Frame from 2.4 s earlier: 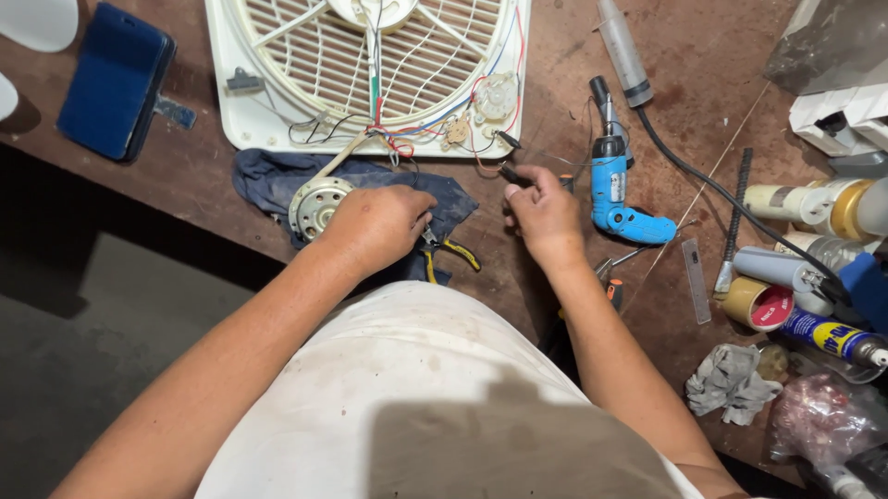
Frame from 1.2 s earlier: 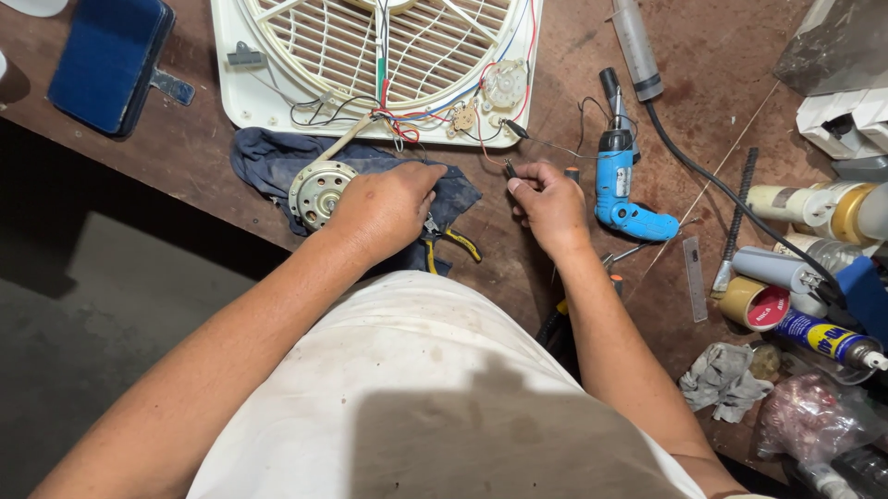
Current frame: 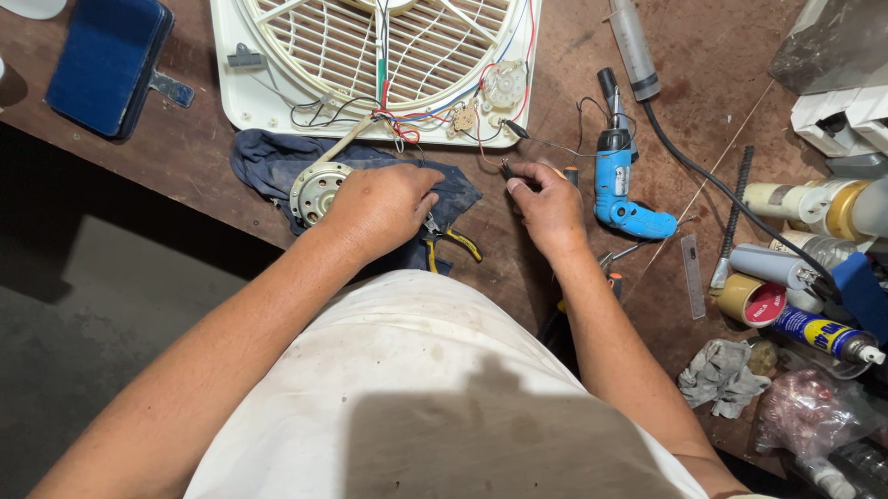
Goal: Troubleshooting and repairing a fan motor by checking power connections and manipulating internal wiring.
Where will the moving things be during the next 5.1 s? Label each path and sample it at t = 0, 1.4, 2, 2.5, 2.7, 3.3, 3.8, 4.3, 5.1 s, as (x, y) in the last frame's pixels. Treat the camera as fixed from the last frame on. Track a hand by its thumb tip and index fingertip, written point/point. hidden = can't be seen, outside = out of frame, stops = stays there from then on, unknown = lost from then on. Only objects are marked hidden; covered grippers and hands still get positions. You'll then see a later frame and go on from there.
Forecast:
black alligator clip test lead: (506, 172) (512, 170) (534, 169) (523, 171) stops
left hand: (433, 195)/(437, 177) (411, 188)/(422, 165) (426, 209)/(422, 209) (404, 200)/(405, 194) (403, 205)/(407, 201) (397, 200)/(403, 195) (405, 198)/(410, 191) (403, 196)/(421, 181) (318, 160)/(341, 138)
right hand: (515, 178)/(515, 167) (518, 182)/(522, 175) (539, 178)/(543, 172) (490, 184)/(493, 168) (471, 159)/(477, 139) (468, 148)/(475, 140) (488, 145)/(489, 136) (478, 183)/(488, 153) (479, 199)/(484, 184)

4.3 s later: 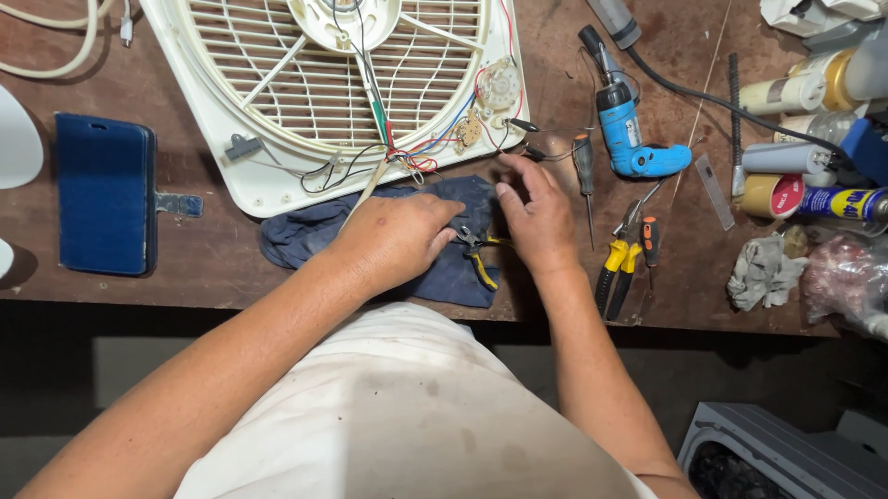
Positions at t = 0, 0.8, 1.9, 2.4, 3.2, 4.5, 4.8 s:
cream power cord with plug: (62, 69) (62, 69) (62, 69) (62, 69) (62, 69) (62, 69) outside
left hand: (449, 229)/(455, 207) (361, 228)/(373, 198) (207, 215)/(233, 245) (203, 212)/(228, 242) (203, 214)/(227, 239) (214, 223)/(241, 240) outside/(79, 2)
right hand: (504, 186)/(504, 155) (504, 198)/(502, 182) (533, 190)/(530, 205) (528, 191)/(525, 201) (530, 197)/(521, 199) (471, 203)/(463, 196) (480, 216)/(476, 207)

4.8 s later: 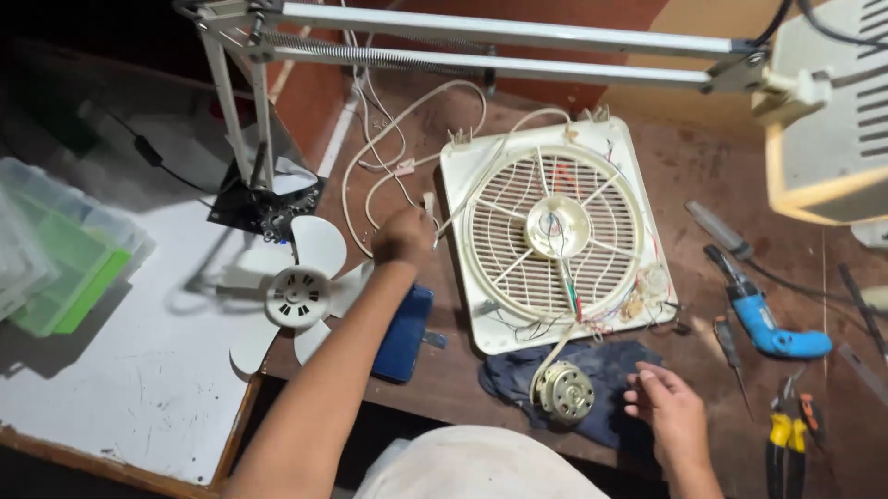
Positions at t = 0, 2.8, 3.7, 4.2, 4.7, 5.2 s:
cream power cord with plug: (382, 208) (377, 216) (380, 235) (382, 244) stops
left hand: (427, 223)/(423, 236) outside unknown
right hand: (645, 378)/(638, 372) (587, 409)/(578, 392) (563, 465)/(551, 447) (563, 461)/(552, 441) (627, 365)/(631, 365) (627, 357)/(625, 363)

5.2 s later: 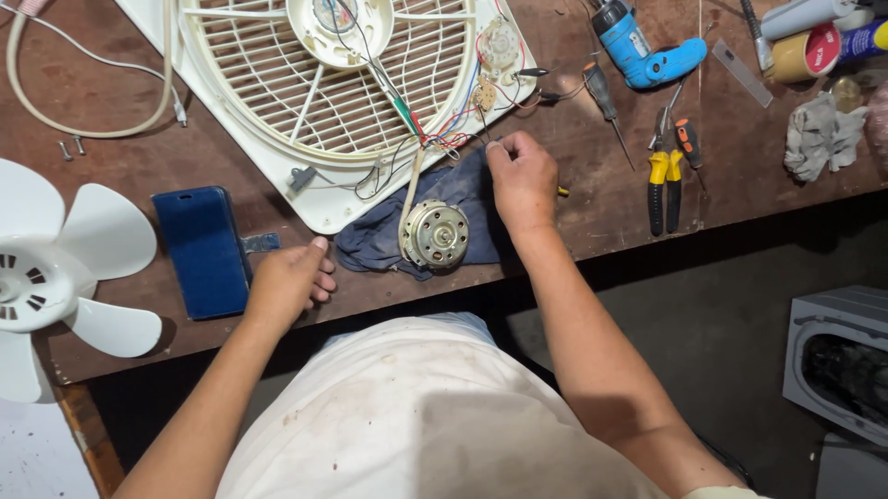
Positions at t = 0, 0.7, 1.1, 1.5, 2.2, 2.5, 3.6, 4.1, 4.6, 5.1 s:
thin black wire: (486, 134) (486, 132) (485, 130) (481, 129) (482, 122) (483, 120) (485, 118) stops
left hand: (324, 243)/(332, 269) (320, 240)/(328, 268) (320, 237)/(329, 267) (321, 236)/(330, 265) (320, 235)/(329, 265) (319, 234)/(329, 265) (320, 225)/(329, 264) stops
right hand: (494, 146)/(495, 154) (492, 147)/(496, 161) (492, 147)/(496, 161) (489, 140)/(493, 156) (492, 137)/(493, 149) (494, 135)/(495, 149) (498, 134)/(497, 147) (499, 130)/(502, 145) stops

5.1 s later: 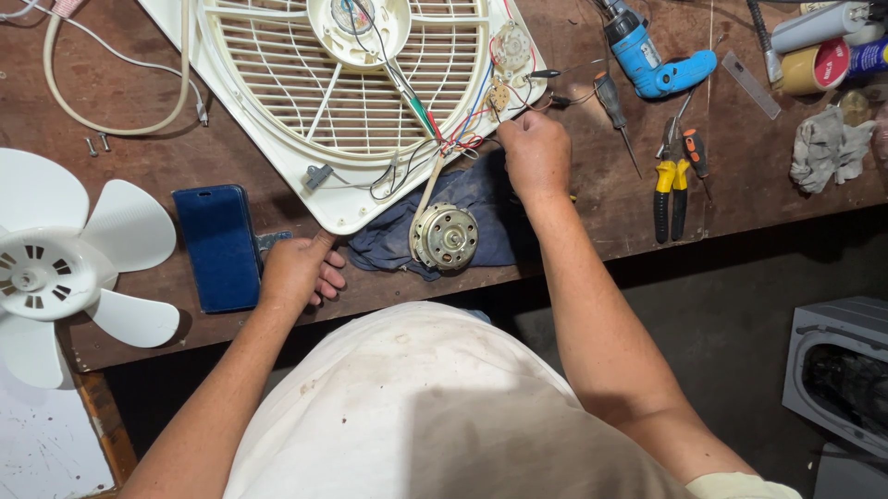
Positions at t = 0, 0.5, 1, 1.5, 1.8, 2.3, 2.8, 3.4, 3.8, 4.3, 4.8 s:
thin black wire: (497, 116) (499, 111) (500, 109) (497, 115) (497, 142) (497, 139) (497, 143) (499, 140) (497, 137) (503, 139) (506, 131)
right hand: (509, 129)/(508, 143) (514, 125)/(513, 140) (515, 120)/(513, 134) (504, 133)/(507, 148) (504, 157)/(504, 168) (498, 157)/(498, 164) (498, 169)/(496, 168) (500, 168)/(497, 169) (498, 165)/(496, 169) (518, 127)/(516, 135) (519, 118)/(518, 127)

